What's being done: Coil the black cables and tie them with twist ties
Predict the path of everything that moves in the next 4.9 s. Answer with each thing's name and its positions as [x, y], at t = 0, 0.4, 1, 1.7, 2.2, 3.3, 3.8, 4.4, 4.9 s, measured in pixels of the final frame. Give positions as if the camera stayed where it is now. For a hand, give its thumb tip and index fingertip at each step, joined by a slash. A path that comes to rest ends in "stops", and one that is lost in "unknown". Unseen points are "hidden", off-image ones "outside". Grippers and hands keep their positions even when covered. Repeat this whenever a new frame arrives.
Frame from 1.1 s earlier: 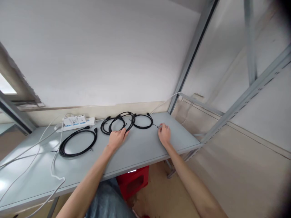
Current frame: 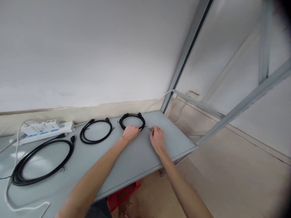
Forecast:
black twist tie: [113, 128] [113, 128] [113, 128] [113, 128] hidden [110, 131] [110, 131] [110, 130] [122, 123]
left hand: [141, 130]/[137, 130] [137, 132]/[138, 130] [137, 132]/[138, 130] [107, 146]/[112, 135] [109, 136]/[108, 135] [107, 134]/[107, 132] [106, 132]/[105, 131] [106, 133]/[105, 131] [107, 135]/[105, 137]
right hand: [153, 131]/[151, 130] [153, 132]/[150, 130] [153, 131]/[150, 130] [126, 137]/[121, 133] [113, 131]/[111, 132] [107, 133]/[111, 136] [109, 132]/[110, 135] [107, 130]/[111, 132] [122, 124]/[122, 126]

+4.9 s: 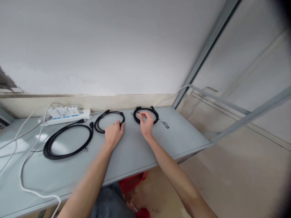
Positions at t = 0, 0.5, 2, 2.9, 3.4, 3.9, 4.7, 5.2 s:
coiled black cable: [146, 115] [146, 115] [146, 115] [147, 114] [148, 104] [154, 101] [141, 156] [134, 141]
coiled black cable: [109, 122] [111, 122] [144, 110] [114, 122] stops
black twist tie: [139, 113] [171, 122] hidden hidden hidden hidden hidden hidden
left hand: [123, 123]/[120, 126] [125, 125]/[121, 128] [153, 117]/[148, 118] [126, 126]/[123, 128] [125, 126]/[122, 129] [125, 127]/[122, 130] [120, 131]/[122, 128] [115, 132]/[116, 131]
right hand: [140, 113]/[139, 116] [173, 122]/[171, 123] [173, 123]/[169, 121] [144, 125]/[143, 122] [155, 99]/[154, 99] [160, 88]/[162, 91] [143, 177]/[136, 174] [138, 160]/[135, 155]

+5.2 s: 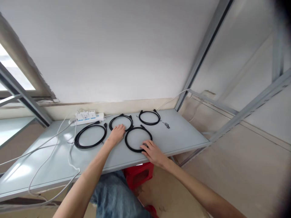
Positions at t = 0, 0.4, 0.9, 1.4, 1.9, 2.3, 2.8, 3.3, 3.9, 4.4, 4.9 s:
coiled black cable: [139, 139] [135, 137] [123, 123] stops
coiled black cable: [121, 123] [121, 116] [123, 124] [137, 144] [130, 139] [127, 143] [132, 145] stops
black twist tie: hidden hidden hidden hidden hidden hidden [132, 129] [131, 132] [131, 135] stops
left hand: [123, 131]/[124, 131] [124, 114]/[123, 117] [127, 138]/[125, 140] [132, 158]/[129, 156] [125, 127]/[125, 131] [122, 130]/[120, 131] [126, 133]/[128, 131] stops
right hand: [142, 152]/[139, 149] [138, 149]/[131, 145] [127, 127]/[123, 127] [150, 129]/[146, 133] [141, 127]/[141, 134] [130, 128]/[129, 129] [133, 125]/[134, 128] [132, 131]/[132, 130] [138, 126]/[138, 129] [141, 176]/[141, 169] [142, 171]/[142, 164]

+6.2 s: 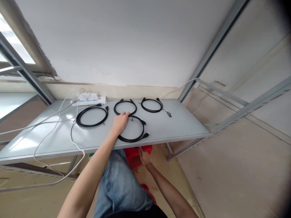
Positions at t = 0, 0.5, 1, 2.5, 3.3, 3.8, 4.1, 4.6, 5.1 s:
coiled black cable: [130, 128] [130, 128] [130, 128] [130, 126] [129, 125] [126, 120] [128, 118] [127, 117] [139, 120]
black twist tie: [132, 119] [132, 119] [129, 114] [137, 106] [167, 112] [165, 110] hidden hidden hidden
left hand: [127, 117]/[129, 116] [128, 117]/[128, 116] [127, 116]/[128, 115] [125, 116]/[126, 115] [123, 114]/[124, 112] [116, 110]/[117, 108] [117, 110]/[117, 109] [117, 111]/[117, 110] [130, 116]/[128, 119]
right hand: [139, 150]/[139, 147] [139, 150]/[139, 146] [128, 118]/[125, 112] [136, 107]/[137, 108] [171, 114]/[168, 112] [168, 113]/[163, 111] [160, 119]/[156, 118] [130, 145]/[129, 124] [147, 116]/[149, 116]

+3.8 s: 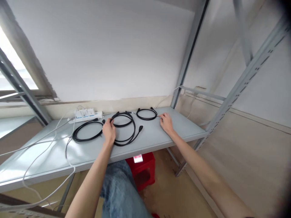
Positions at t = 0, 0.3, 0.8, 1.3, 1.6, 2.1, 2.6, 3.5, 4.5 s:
coiled black cable: [123, 129] [124, 127] [124, 126] [135, 127] [138, 132] stops
coiled black cable: [147, 114] [147, 114] [147, 114] [147, 114] [147, 114] [145, 113] [140, 96] [128, 110] [120, 117]
left hand: [112, 121]/[113, 119] [113, 121]/[114, 120] [113, 121]/[114, 121] [126, 125]/[125, 129] [127, 130]/[128, 128] [127, 133]/[133, 126] [129, 124]/[131, 123] [128, 122]/[128, 121] [125, 118]/[122, 121]
right hand: [162, 118]/[158, 117] [155, 124]/[151, 124] [128, 152]/[125, 131] [142, 123]/[144, 122] [147, 129]/[148, 128] [147, 119]/[144, 118] [148, 90]/[149, 94] [139, 103]/[138, 108] [126, 115]/[127, 119]

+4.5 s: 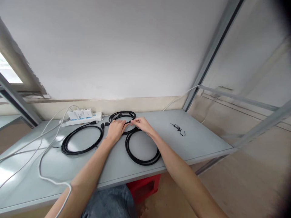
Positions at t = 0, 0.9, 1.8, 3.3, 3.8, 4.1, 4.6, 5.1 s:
black twist tie: [130, 123] [131, 123] [129, 123] [130, 125] [130, 124] [128, 125] [138, 116] [179, 121]
left hand: [129, 124]/[125, 127] [128, 125]/[131, 121] [127, 125]/[130, 122] [127, 127]/[128, 123] [129, 125]/[128, 126] [127, 126]/[127, 126] [128, 126]/[126, 124] [128, 124]/[125, 129]
right hand: [130, 120]/[131, 126] [130, 123]/[132, 125] [130, 122]/[132, 123] [131, 126]/[130, 126] [130, 125]/[130, 126] [129, 126]/[129, 127] [138, 116]/[136, 117] [180, 122]/[177, 122]

